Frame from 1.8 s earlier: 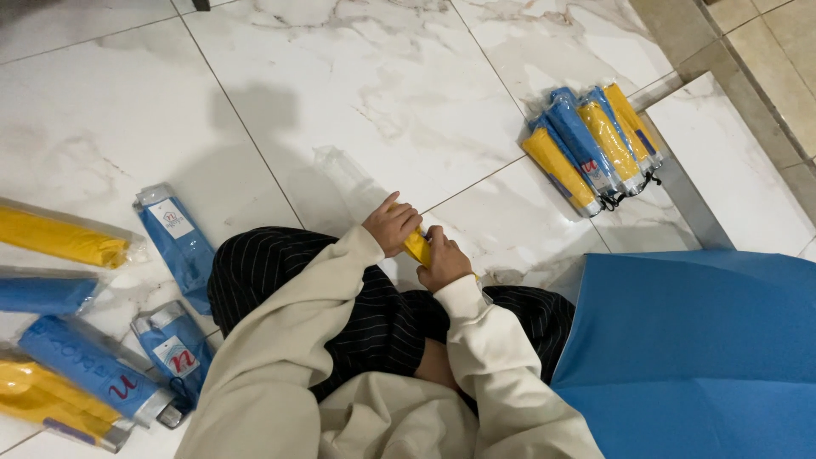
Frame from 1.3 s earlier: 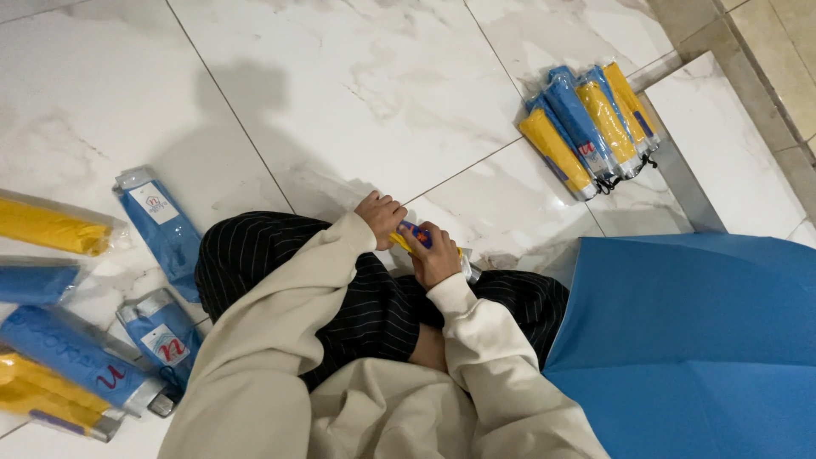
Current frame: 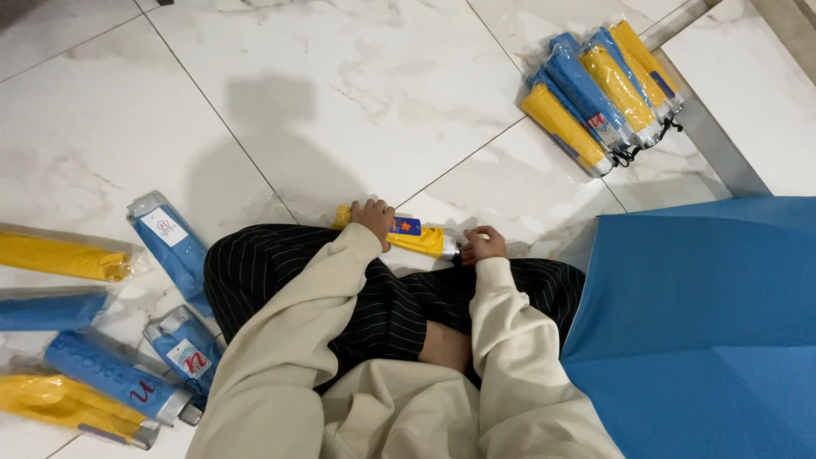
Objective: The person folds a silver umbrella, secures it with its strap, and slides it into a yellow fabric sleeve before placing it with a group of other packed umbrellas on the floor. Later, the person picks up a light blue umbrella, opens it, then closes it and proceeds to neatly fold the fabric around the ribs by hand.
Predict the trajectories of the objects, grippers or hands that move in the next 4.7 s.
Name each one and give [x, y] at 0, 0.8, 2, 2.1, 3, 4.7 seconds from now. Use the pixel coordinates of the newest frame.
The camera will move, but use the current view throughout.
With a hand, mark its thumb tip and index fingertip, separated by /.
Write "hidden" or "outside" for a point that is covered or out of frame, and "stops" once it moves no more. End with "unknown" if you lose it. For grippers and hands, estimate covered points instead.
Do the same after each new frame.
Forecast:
yellow folded umbrella in fabric sleeve: [398, 231] [396, 225] [583, 219] [588, 216] [663, 208] [663, 208]
blue umbrella with silver lining: [714, 342] [714, 342] [714, 342] [714, 342] outside outside
clear plastic sleeve: [389, 229] [394, 223] [584, 219] [588, 215] [674, 213] [674, 213]
left hand: [384, 244]/[389, 214] [431, 253]/[443, 232] [524, 226]/[535, 189] [526, 229]/[537, 189] [639, 434]/[592, 365] outside
right hand: [465, 232]/[471, 231] [441, 224]/[427, 227] [527, 249]/[574, 225] [527, 247]/[573, 223] outside [549, 315]/[514, 321]

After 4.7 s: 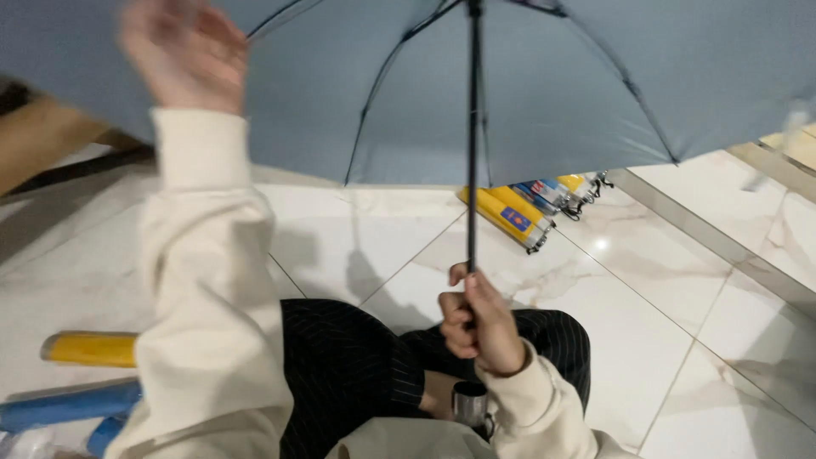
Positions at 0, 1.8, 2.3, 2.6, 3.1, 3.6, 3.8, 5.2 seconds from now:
blue umbrella with silver lining: [474, 77] [346, 102] [333, 107] [326, 111] [364, 104] [382, 163] [392, 225] [437, 241]
left hand: [221, 31]/[238, 42] [325, 106]/[342, 109] [316, 118]/[325, 106] [305, 117]/[309, 109] [357, 110]/[372, 125] [389, 200]/[405, 212] [417, 250]/[427, 262] [474, 264]/[451, 271]

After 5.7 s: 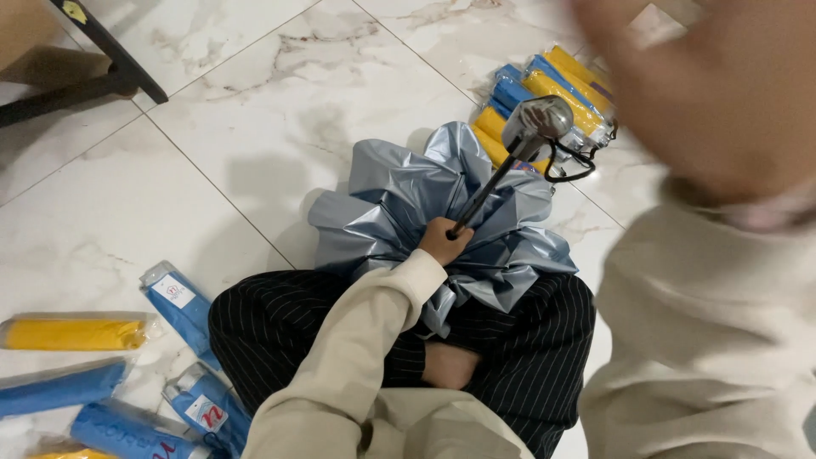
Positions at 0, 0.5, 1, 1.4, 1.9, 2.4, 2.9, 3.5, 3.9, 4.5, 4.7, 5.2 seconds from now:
blue umbrella with silver lining: [444, 217] [444, 218] [445, 218] [423, 224] [430, 215] [431, 221] [430, 217] [430, 215] [432, 221] [442, 207] stops
left hand: [472, 230]/[448, 242] [470, 227]/[445, 237] [462, 224]/[449, 237] [465, 217]/[458, 228] [467, 218]/[452, 231] [471, 224]/[446, 236] [471, 223]/[459, 239] [470, 226]/[457, 226] [445, 262]/[439, 225] [451, 229]/[440, 225] [435, 234]/[427, 230] [390, 241]/[374, 234]

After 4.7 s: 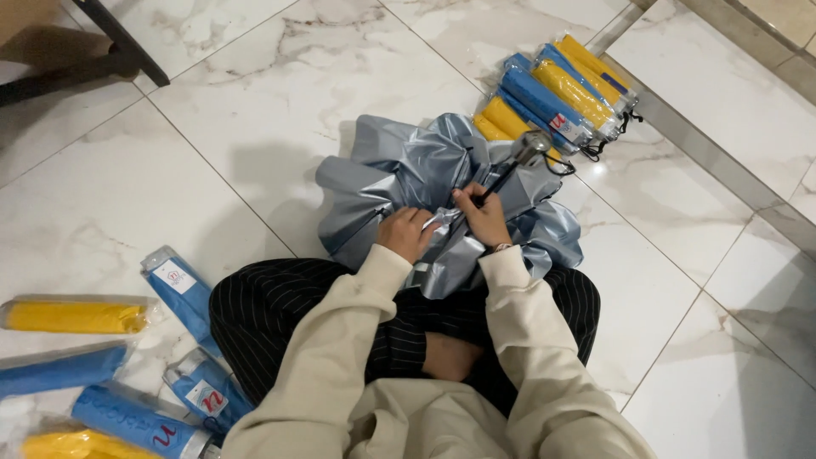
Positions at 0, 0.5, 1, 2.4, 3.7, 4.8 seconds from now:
blue umbrella with silver lining: [446, 201] [447, 203] [456, 203] [448, 202] [427, 195] [439, 195]
left hand: [437, 225]/[429, 220] [391, 230]/[375, 223] [438, 280]/[431, 206] [405, 248]/[383, 232] [405, 239]/[383, 252] [413, 270]/[417, 223]
right hand: [455, 191]/[460, 203] [455, 190]/[458, 204] [430, 206]/[432, 204] [433, 195]/[441, 202] [448, 199]/[452, 201] [448, 196]/[452, 199]

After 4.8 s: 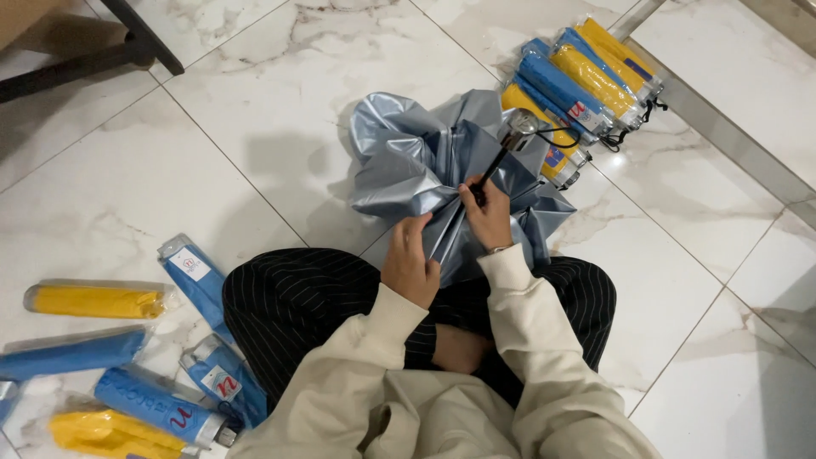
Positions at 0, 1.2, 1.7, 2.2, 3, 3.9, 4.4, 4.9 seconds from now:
blue umbrella with silver lining: [453, 185] [414, 180] [422, 179] [435, 186] [441, 184] [448, 186] [449, 172] [436, 178]
left hand: [425, 261]/[430, 213] [448, 232]/[439, 199] [424, 234]/[407, 236] [421, 260]/[411, 190] [447, 268]/[421, 258] [429, 261]/[409, 245] [453, 273]/[452, 251] [453, 224]/[457, 199]
right hand: [462, 186]/[466, 189] [459, 194]/[457, 187] [474, 184]/[476, 182] [468, 189]/[466, 191] [467, 175]/[468, 180] [480, 179]/[479, 183] [452, 172]/[461, 174] [481, 174]/[489, 170]

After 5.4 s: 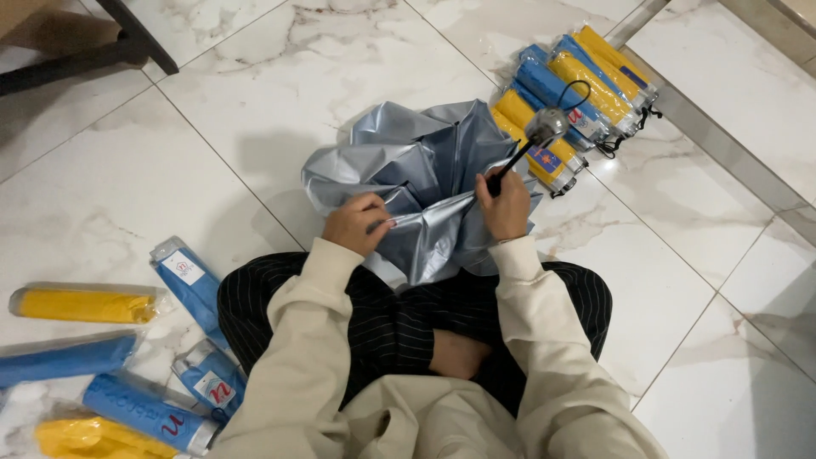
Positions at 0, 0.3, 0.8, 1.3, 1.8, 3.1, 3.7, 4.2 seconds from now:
left hand: [393, 224]/[385, 223] [408, 227]/[399, 214] [407, 209]/[394, 204] [456, 281]/[455, 201] [509, 261]/[493, 216] [450, 265]/[452, 201] [441, 252]/[444, 218] [435, 263]/[427, 248]
right hand: [479, 175]/[491, 178] [476, 176]/[488, 179] [476, 178]/[488, 181] [456, 188]/[462, 180] [454, 200]/[456, 192] [454, 193]/[457, 175] [461, 182]/[462, 183] [464, 179]/[467, 181]

